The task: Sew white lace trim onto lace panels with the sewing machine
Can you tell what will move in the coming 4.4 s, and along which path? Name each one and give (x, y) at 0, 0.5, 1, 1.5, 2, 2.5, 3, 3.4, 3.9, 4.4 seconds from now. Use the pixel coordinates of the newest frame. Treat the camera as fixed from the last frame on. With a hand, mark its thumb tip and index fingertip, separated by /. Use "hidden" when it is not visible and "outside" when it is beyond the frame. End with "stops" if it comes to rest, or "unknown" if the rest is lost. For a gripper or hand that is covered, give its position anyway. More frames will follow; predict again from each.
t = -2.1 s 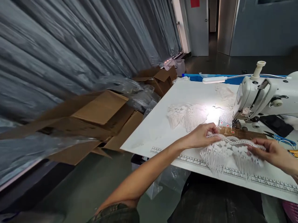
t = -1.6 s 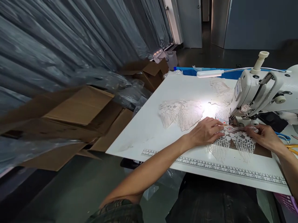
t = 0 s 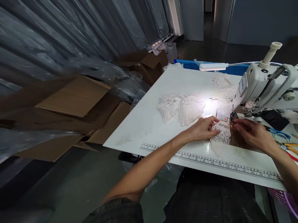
left hand: (221, 133)/(219, 123) (219, 134)/(217, 114) (218, 131)/(217, 118) (219, 133)/(215, 116) (218, 132)/(214, 117) (213, 129)/(213, 117) (212, 128)/(214, 117) (223, 133)/(223, 128) (227, 126)/(228, 121) (226, 126)/(229, 120)
right hand: (233, 126)/(230, 123) (231, 132)/(225, 124) (234, 136)/(225, 129) (234, 138)/(224, 133) (233, 141)/(222, 136) (233, 141)/(222, 136) (232, 140)/(222, 136) (232, 140)/(222, 135) (234, 134)/(226, 129) (234, 134)/(226, 127)

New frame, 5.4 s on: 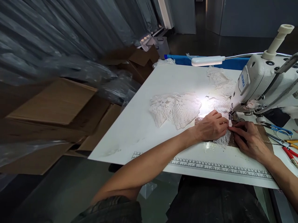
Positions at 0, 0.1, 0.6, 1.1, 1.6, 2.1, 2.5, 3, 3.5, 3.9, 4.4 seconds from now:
white fringed lace piece: (223, 133) (224, 133) (225, 129) (226, 124) (221, 121) (225, 117) (225, 118) (225, 117) stops
left hand: (228, 127)/(225, 128) (227, 129)/(225, 127) (226, 127)/(226, 122) (228, 123)/(228, 117) (224, 111)/(223, 108) (229, 133)/(225, 132) (231, 126)/(225, 128) (230, 126)/(231, 126) (229, 131)/(229, 132) (229, 132)/(226, 134) (229, 132)/(226, 134)
right hand: (235, 134)/(227, 129) (235, 134)/(227, 128) (234, 130)/(228, 123) (234, 129)/(229, 123) (239, 131)/(233, 121) (243, 129)/(236, 124) (232, 137)/(231, 127) (236, 133)/(228, 127) (236, 138)/(225, 136) (241, 132)/(230, 129) (238, 130)/(229, 126)

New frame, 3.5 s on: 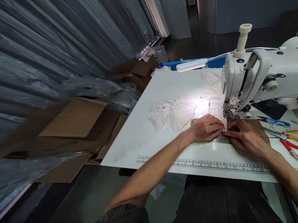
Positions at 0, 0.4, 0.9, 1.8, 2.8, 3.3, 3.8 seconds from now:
white fringed lace piece: (217, 115) (217, 114) (216, 116) (213, 111) (211, 106) (210, 104) (209, 102)
left hand: (222, 129)/(223, 129) (222, 130)/(221, 131) (222, 130)/(221, 132) (219, 138)/(220, 134) (219, 131)/(222, 123) (220, 129)/(223, 120) (221, 128)/(223, 118)
right hand: (230, 135)/(220, 134) (234, 129)/(224, 127) (232, 127)/(224, 124) (230, 128)/(223, 125) (231, 126)/(222, 121) (230, 126)/(223, 119) (238, 112)/(231, 114)

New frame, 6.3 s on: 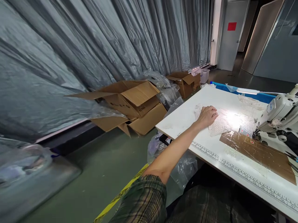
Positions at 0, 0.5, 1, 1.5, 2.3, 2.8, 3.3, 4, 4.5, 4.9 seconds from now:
white fringed lace piece: (215, 120) (240, 163) (250, 173) (255, 148) (242, 146) stops
left hand: (217, 115)/(217, 117) (252, 171)/(256, 159) (244, 173)/(234, 162) (239, 135)/(242, 134) (244, 144)/(243, 134) (241, 139)/(238, 129) (239, 140)/(238, 131) (241, 139)/(238, 129) (236, 135)/(237, 128) (241, 133)/(243, 131)

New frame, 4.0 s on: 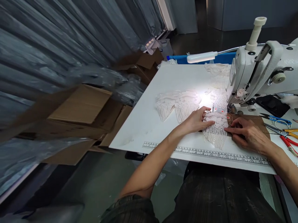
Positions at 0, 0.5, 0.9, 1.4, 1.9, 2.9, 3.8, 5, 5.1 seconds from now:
white fringed lace piece: (216, 129) (215, 129) (215, 129) (219, 131) (220, 125) (222, 124) (222, 119) (220, 113) (220, 113)
left hand: (215, 122)/(211, 110) (209, 119)/(209, 109) (212, 116)/(216, 112) (223, 126)/(225, 120) (223, 118)/(226, 112) (225, 119)/(225, 112) (224, 122)/(224, 117) (219, 103)/(220, 96) (221, 109)/(223, 104)
right hand: (232, 133)/(223, 131) (233, 133)/(223, 131) (232, 132)/(222, 130) (231, 132)/(222, 128) (234, 126)/(223, 121) (234, 124)/(225, 121) (233, 122)/(226, 117) (239, 123)/(231, 115) (242, 123)/(235, 116)

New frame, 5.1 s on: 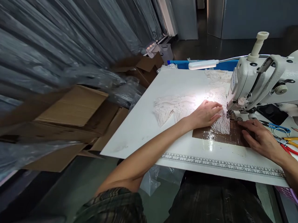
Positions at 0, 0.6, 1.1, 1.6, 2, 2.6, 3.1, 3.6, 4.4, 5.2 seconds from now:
white fringed lace piece: (220, 119) (220, 114) (220, 114) (220, 114) (220, 114) (219, 114) (219, 111) (219, 110) (217, 107) (216, 105)
left hand: (221, 115)/(222, 111) (229, 129)/(225, 125) (225, 122)/(224, 124) (225, 129)/(225, 129) (224, 128)/(222, 130) (223, 129)/(221, 132) (222, 136)/(219, 133) (221, 135)/(221, 129) (223, 132)/(224, 122) (225, 132)/(225, 117)
right hand: (242, 130)/(235, 123) (228, 128)/(228, 127) (233, 133)/(223, 130) (232, 136)/(222, 135) (236, 127)/(228, 121) (233, 129)/(226, 122) (233, 130)/(225, 126) (232, 127)/(225, 121) (233, 127)/(226, 121) (240, 113)/(238, 122)

